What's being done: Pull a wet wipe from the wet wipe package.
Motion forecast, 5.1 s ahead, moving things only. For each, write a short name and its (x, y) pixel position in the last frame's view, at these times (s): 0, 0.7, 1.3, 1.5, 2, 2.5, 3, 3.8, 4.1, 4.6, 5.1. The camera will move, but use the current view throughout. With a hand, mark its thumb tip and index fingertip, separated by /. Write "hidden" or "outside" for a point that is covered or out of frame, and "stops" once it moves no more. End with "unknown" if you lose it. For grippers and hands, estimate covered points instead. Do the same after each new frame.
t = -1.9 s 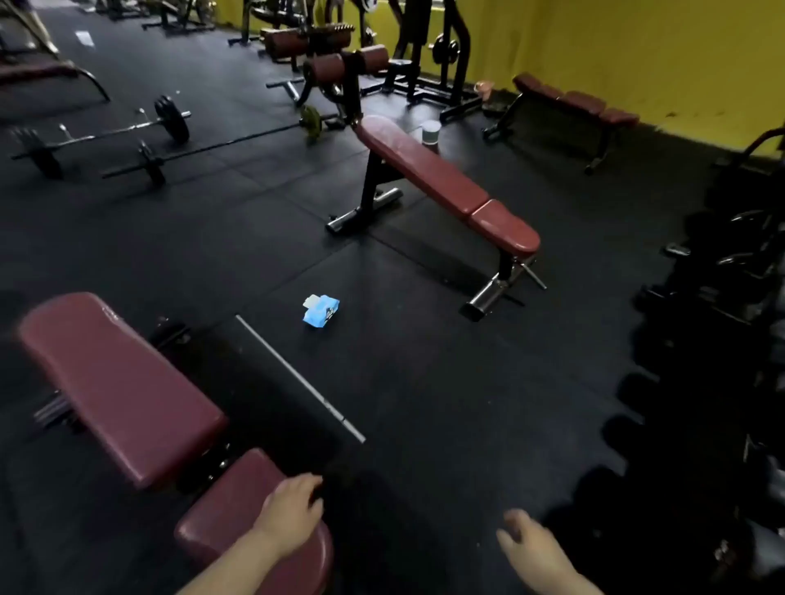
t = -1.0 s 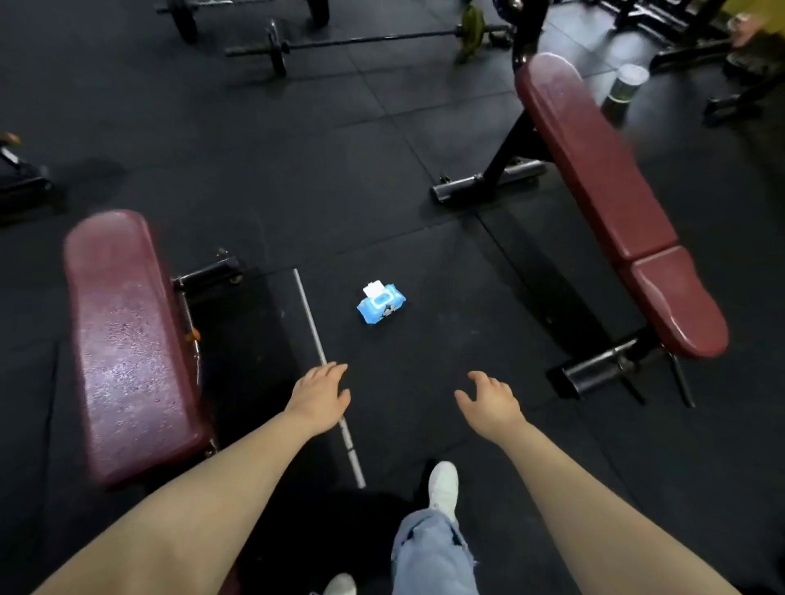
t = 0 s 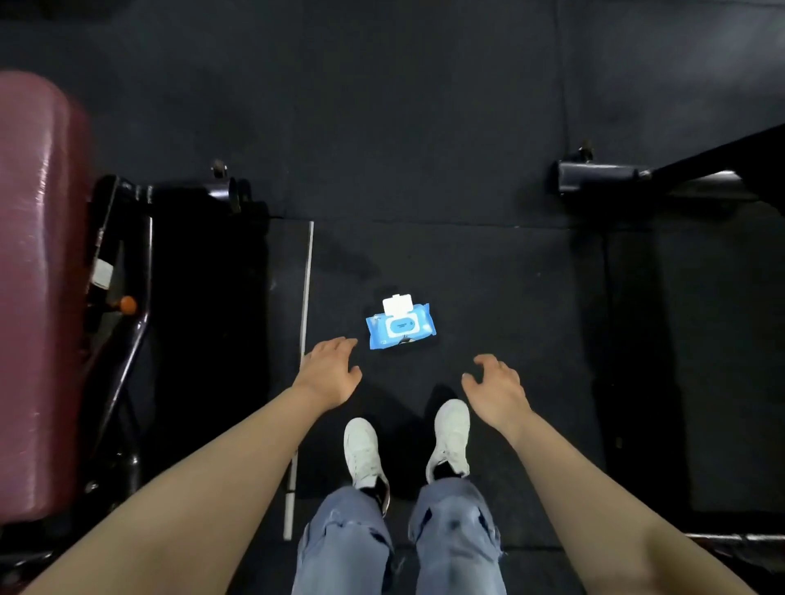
left hand: (355, 365)/(352, 336) (385, 345)/(379, 324) (387, 351)/(382, 322) (388, 352)/(383, 322) (388, 346)/(384, 322) (392, 348)/(388, 320) (391, 348)/(389, 320) stops
right hand: (468, 373)/(477, 358) (415, 327)/(414, 320) (405, 328)/(412, 319) (410, 324)/(412, 322) (412, 324)/(413, 325) (408, 330)/(416, 322) (416, 324)/(412, 323) (412, 325)/(413, 325) (414, 326)/(415, 324) (413, 325)/(413, 325) (409, 323)/(408, 325)

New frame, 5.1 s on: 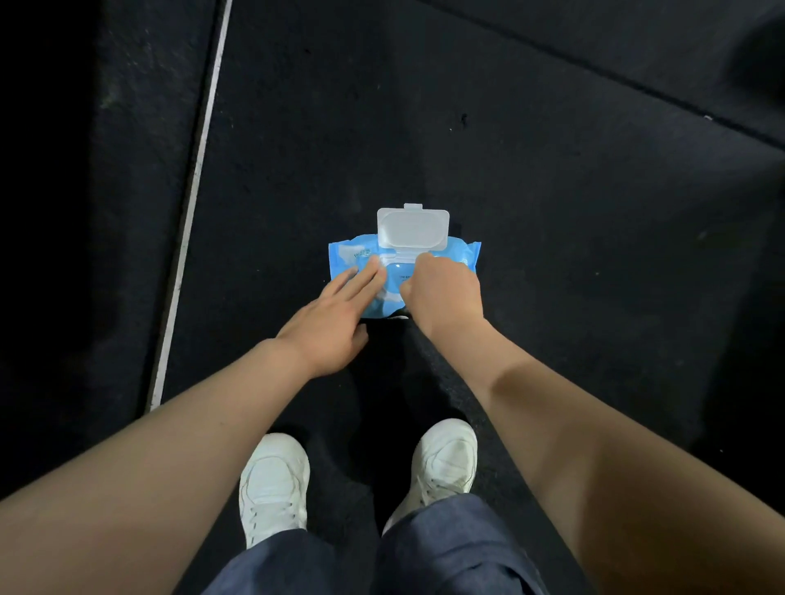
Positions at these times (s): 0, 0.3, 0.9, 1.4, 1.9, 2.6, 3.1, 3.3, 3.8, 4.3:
blue wet wipe package with white flip lid: (405, 277) (403, 278) (411, 282) (412, 284) (424, 283) (418, 283) (411, 282) stops
left hand: (361, 323)/(382, 261) (361, 319)/(383, 259) (352, 322)/(387, 263) (388, 297)/(386, 267) (431, 271)/(415, 281) (373, 273)/(373, 286) (373, 271)/(369, 284) stops
right hand: (428, 282)/(426, 287) (427, 283)/(426, 296) (379, 276)/(394, 297) (434, 264)/(430, 285) (444, 277)/(456, 288) (426, 277)/(424, 279) (424, 285)/(419, 274) (433, 283)/(420, 270) (426, 283)/(416, 282) (418, 285)/(433, 294)

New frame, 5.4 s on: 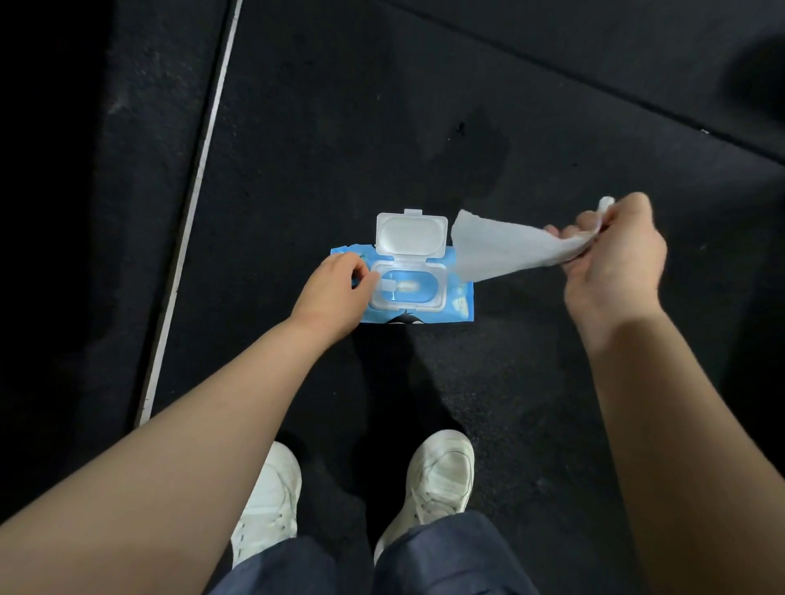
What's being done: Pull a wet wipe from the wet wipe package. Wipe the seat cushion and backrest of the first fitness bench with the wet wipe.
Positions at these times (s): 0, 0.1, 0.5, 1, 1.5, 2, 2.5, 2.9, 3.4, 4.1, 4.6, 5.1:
white wet wipe: (521, 244) (506, 280) (487, 309) (487, 316) (528, 345) (591, 346) hidden hidden hidden hidden hidden hidden
left hand: (371, 267)/(364, 286) (375, 269)/(367, 287) (397, 288)/(394, 288) (405, 336)/(421, 285) (376, 366)/(393, 302) (378, 361)/(390, 327) unknown
right hand: (603, 221)/(601, 216) (559, 215)/(551, 221) (451, 240)/(442, 244) (454, 263)/(426, 256) (461, 337)/(437, 273) (465, 336)/(462, 307) unknown

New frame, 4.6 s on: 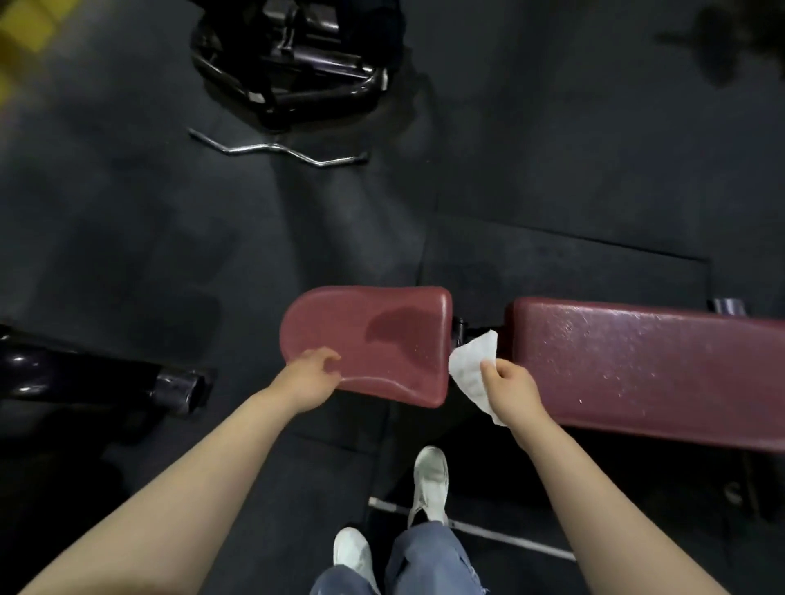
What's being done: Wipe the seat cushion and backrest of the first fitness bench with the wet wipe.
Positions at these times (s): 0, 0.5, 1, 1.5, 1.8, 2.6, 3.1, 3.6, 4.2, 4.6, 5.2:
white wet wipe: (476, 373) (462, 278) (400, 293) (303, 301) (410, 294) (333, 312) (419, 328) (317, 335) (436, 345) (303, 333) (407, 353)
left hand: (336, 370)/(339, 355) (298, 346)/(289, 333) (262, 334)/(268, 325) (248, 332)/(259, 324) (261, 333)/(271, 324) (262, 351)/(272, 341) (271, 350)/(278, 340) (261, 351)/(272, 345) (264, 355)/(274, 345) (257, 359)/(269, 350) (269, 371)/(279, 364)
right hand: (487, 366)/(489, 389) (463, 299)/(464, 291) (380, 298)/(384, 287) (329, 313)/(310, 307) (434, 322)/(417, 303) (349, 333)/(328, 327) (395, 345)/(397, 324) (332, 356)/(311, 353) (415, 368)/(419, 344) (302, 366)/(291, 349) (428, 388)/(396, 367)

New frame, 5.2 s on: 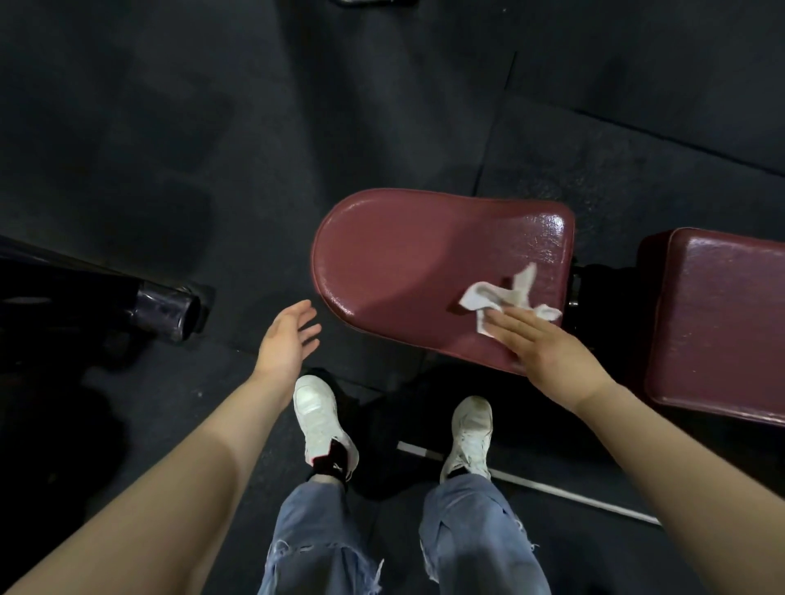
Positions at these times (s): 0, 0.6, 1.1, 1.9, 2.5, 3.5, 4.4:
white wet wipe: (505, 303) (391, 279) (558, 317) (552, 370) (404, 317) (426, 300) (337, 205)
left hand: (297, 315)/(310, 303) (302, 310)/(311, 299) (281, 302)/(294, 292) (292, 299)/(303, 289) (280, 304)/(293, 291) (282, 322)/(296, 307) (271, 309)/(284, 297)
right hand: (532, 357)/(488, 323) (373, 320)/(366, 284) (531, 371)/(517, 322) (537, 398)/(549, 363) (368, 349)/(354, 305) (441, 334)/(425, 301) (349, 205)/(344, 200)

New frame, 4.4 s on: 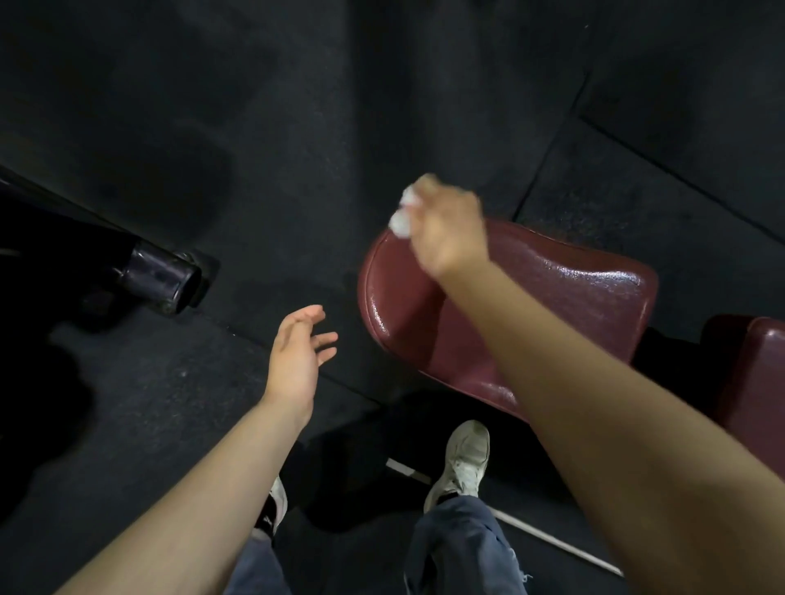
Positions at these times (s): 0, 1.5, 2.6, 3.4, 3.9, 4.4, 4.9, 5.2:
white wet wipe: (405, 215) (499, 278) (573, 335) (606, 352) (635, 245) (605, 417) (610, 541) (780, 582)
left hand: (306, 319)/(322, 307) (329, 305)/(343, 282) (495, 317)/(498, 269) (529, 328)/(532, 282) (530, 330)/(543, 287) (536, 362)/(553, 322) (578, 434)/(607, 394) (673, 466)/(698, 419)
right hand: (420, 218)/(413, 210) (519, 263)/(507, 264) (575, 372)/(565, 357) (624, 360)/(614, 361) (672, 243)/(666, 242) (616, 422)/(608, 423) (634, 542)/(623, 543) outside

